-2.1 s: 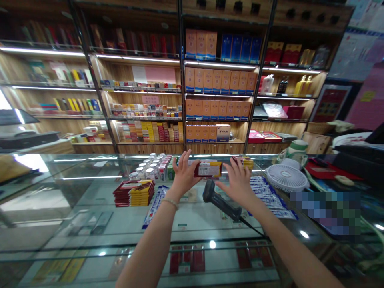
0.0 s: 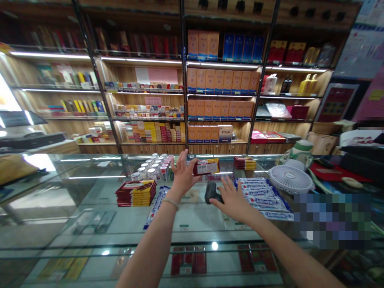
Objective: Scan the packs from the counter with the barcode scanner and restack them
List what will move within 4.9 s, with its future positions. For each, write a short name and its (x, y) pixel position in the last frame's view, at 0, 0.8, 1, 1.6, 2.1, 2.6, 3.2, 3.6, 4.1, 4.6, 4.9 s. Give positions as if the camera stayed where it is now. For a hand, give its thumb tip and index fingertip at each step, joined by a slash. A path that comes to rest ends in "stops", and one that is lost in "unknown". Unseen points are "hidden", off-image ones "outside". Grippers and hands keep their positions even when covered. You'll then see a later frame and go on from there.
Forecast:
red and yellow chocolate pack: (206, 167) (211, 169) (212, 169) (216, 165) (215, 169) (216, 170) (210, 166) (171, 182) (124, 217) (124, 227) (123, 226)
black handheld barcode scanner: (216, 197) (223, 205) stops
left hand: (200, 176)/(197, 161) (205, 177)/(201, 163) (208, 180)/(202, 165) (207, 175)/(198, 157) (205, 177)/(203, 160) (206, 178)/(202, 161) (199, 176)/(197, 156) (158, 193)/(157, 170) (106, 231)/(112, 206) (108, 240)/(115, 217) (109, 236)/(113, 217)
right hand: (210, 198)/(217, 189) (224, 171)/(222, 166) (226, 169)/(224, 167) (227, 167)/(226, 168) (227, 169)/(225, 171) (223, 178)/(226, 167) (220, 175)/(222, 159) (182, 190)/(188, 171) (136, 227)/(147, 203) (131, 237)/(145, 213) (132, 233)/(142, 208)

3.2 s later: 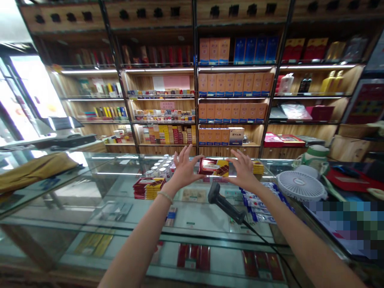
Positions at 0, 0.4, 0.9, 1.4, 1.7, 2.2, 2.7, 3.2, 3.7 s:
red and yellow chocolate pack: (214, 167) (178, 179) (140, 206) (140, 214) (139, 214) (143, 205) stops
left hand: (204, 176)/(202, 157) (167, 188)/(167, 168) (126, 216)/(131, 196) (127, 224)/(133, 206) (128, 221)/(132, 206) (148, 201)/(151, 184) (204, 177)/(204, 164) (228, 166)/(226, 156) (245, 163)/(240, 152)
right hand: (223, 176)/(226, 161) (187, 187)/(193, 171) (149, 216)/(158, 197) (145, 224)/(156, 205) (145, 220)/(154, 201) (170, 199)/(172, 180) (221, 176)/(223, 163) (253, 165)/(256, 155) (259, 165)/(262, 155)

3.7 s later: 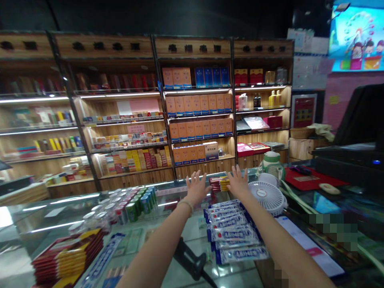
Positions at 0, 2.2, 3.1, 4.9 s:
red and yellow chocolate pack: (220, 180) (180, 185) (174, 197) (176, 202)
left hand: (210, 186)/(206, 174) (166, 195)/(164, 188) (165, 210)/(165, 187) (175, 216)/(166, 190)
right hand: (227, 185)/(228, 173) (193, 190)/(194, 191) (184, 203)/(187, 205) unknown

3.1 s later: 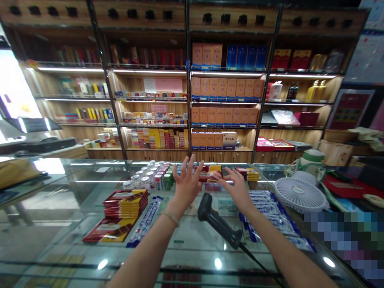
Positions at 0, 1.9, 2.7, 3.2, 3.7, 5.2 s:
red and yellow chocolate pack: (209, 173) (213, 178) (208, 177) (202, 176) stops
black handheld barcode scanner: (218, 222) (218, 222) (218, 222) (212, 216) (217, 207) (215, 222)
left hand: (200, 182)/(203, 162) (210, 189)/(205, 165) (203, 186)/(200, 170) (196, 184)/(195, 169) stops

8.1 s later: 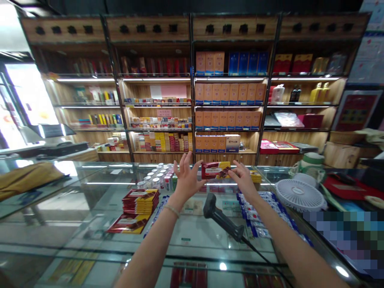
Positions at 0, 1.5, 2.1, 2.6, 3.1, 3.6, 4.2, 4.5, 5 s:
red and yellow chocolate pack: (215, 170) (129, 228) (131, 219) stops
left hand: (206, 178)/(201, 163) (112, 236)/(115, 228) (123, 224)/(121, 197) (156, 206)/(154, 184) (200, 193)/(198, 175) (224, 178)/(219, 164) (241, 169)/(232, 157) (247, 173)/(239, 162) (248, 173)/(238, 168)
right hand: (228, 170)/(228, 175) (128, 240)/(141, 216) (141, 226)/(151, 199) (175, 209)/(179, 186) (219, 195)/(222, 178) (244, 176)/(247, 163) (255, 168)/(260, 158) (256, 172)/(259, 163) (256, 174)/(259, 168)

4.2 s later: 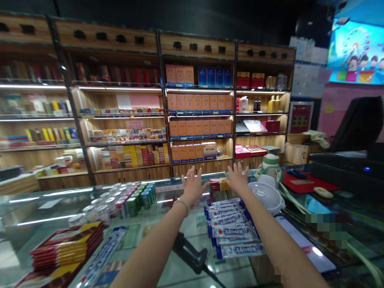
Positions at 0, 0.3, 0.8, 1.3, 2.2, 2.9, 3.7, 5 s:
red and yellow chocolate pack: (220, 181) (220, 181) (220, 181) (220, 181) (204, 168) (182, 188) (171, 201) (181, 199)
left hand: (209, 182)/(200, 170) (217, 185)/(209, 174) (219, 184)/(210, 180) (217, 182)/(211, 184) (197, 177)/(193, 177) (171, 198)/(169, 197) (176, 206)/(172, 191) (177, 213)/(170, 185)
right hand: (225, 179)/(229, 167) (227, 183)/(229, 172) (227, 185)/(230, 178) (225, 184)/(229, 180) (213, 173)/(216, 173) (193, 191)/(194, 195) (177, 208)/(180, 210) (192, 196)/(194, 202)

